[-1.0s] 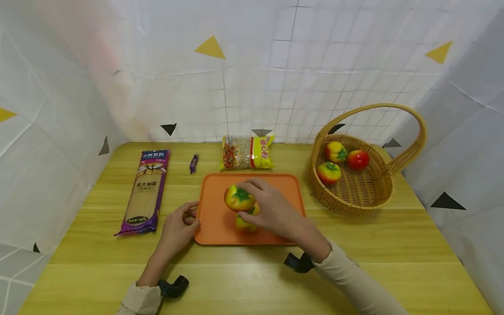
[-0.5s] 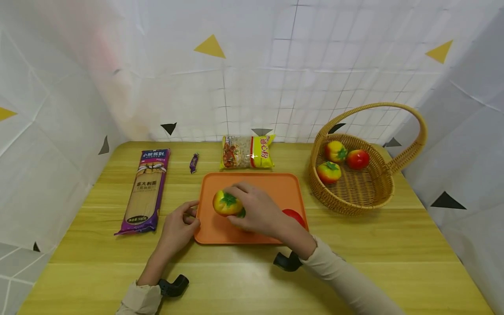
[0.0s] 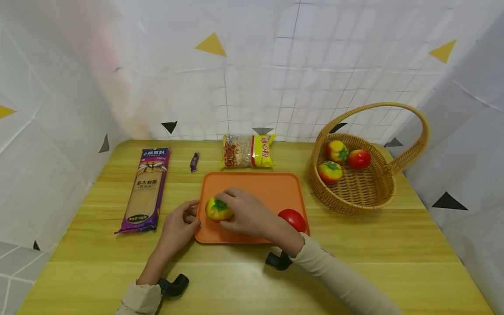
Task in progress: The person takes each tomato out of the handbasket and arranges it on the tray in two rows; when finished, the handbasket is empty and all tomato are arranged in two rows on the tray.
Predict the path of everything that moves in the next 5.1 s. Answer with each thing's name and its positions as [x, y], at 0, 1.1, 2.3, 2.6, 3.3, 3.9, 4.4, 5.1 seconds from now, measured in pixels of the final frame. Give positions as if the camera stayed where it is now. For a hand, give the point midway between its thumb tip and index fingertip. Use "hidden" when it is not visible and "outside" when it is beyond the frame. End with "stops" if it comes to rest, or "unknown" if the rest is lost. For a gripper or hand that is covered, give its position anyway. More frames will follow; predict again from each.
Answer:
right hand: [222, 212] [219, 212] [266, 194] [284, 186] [318, 172] [334, 168] stops

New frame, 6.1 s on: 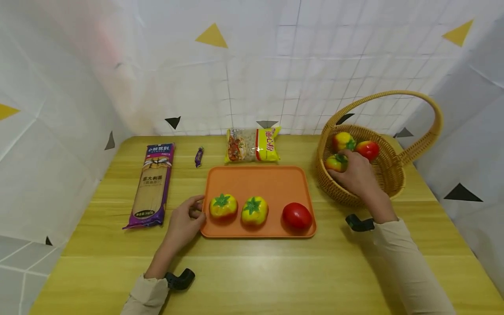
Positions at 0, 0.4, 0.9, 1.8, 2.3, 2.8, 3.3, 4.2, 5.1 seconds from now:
yellow-red tomato: [337, 164] [339, 162] [344, 161] [346, 164] [336, 164] [327, 164] [312, 165] [297, 174] [293, 177]

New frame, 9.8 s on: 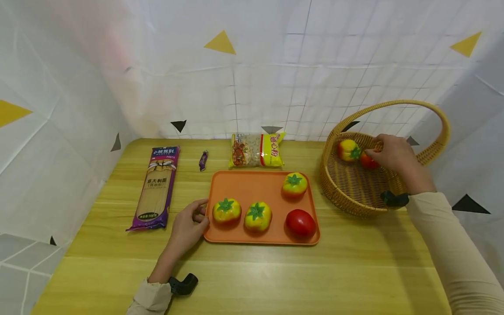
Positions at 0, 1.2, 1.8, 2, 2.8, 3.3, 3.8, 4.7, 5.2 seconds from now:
yellow-red tomato: [371, 158] [369, 159] [370, 163] [370, 163] [370, 159] [368, 159] [365, 161] [352, 167] [344, 169]
right hand: [375, 146] [370, 160] [375, 163] [375, 164] [373, 159] [370, 160] [368, 162] [356, 169] [349, 171]

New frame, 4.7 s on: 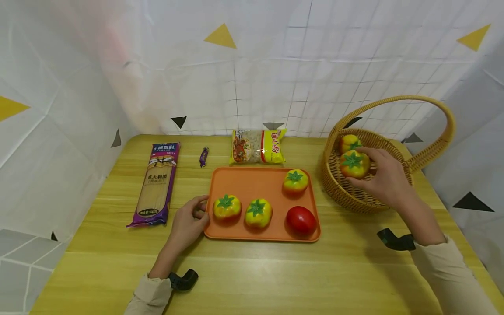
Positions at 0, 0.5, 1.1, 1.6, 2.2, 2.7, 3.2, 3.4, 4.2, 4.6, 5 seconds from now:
yellow-red tomato: [354, 164] [346, 167] [337, 166] [325, 164] [310, 165] [300, 165] [291, 164] [287, 165] [272, 166] [264, 174] [259, 180]
right hand: [358, 166] [351, 168] [341, 166] [328, 165] [312, 167] [303, 167] [293, 166] [289, 165] [274, 169] [265, 175] [262, 180]

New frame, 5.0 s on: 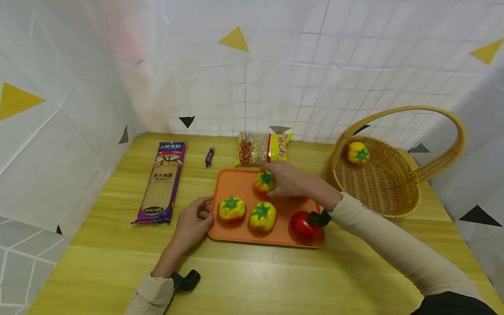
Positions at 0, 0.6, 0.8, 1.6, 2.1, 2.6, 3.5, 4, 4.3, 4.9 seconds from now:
right hand: [268, 183] [269, 182] [273, 182] [296, 182] [307, 182] [324, 180] [350, 169] [359, 159] [359, 153] [359, 151]

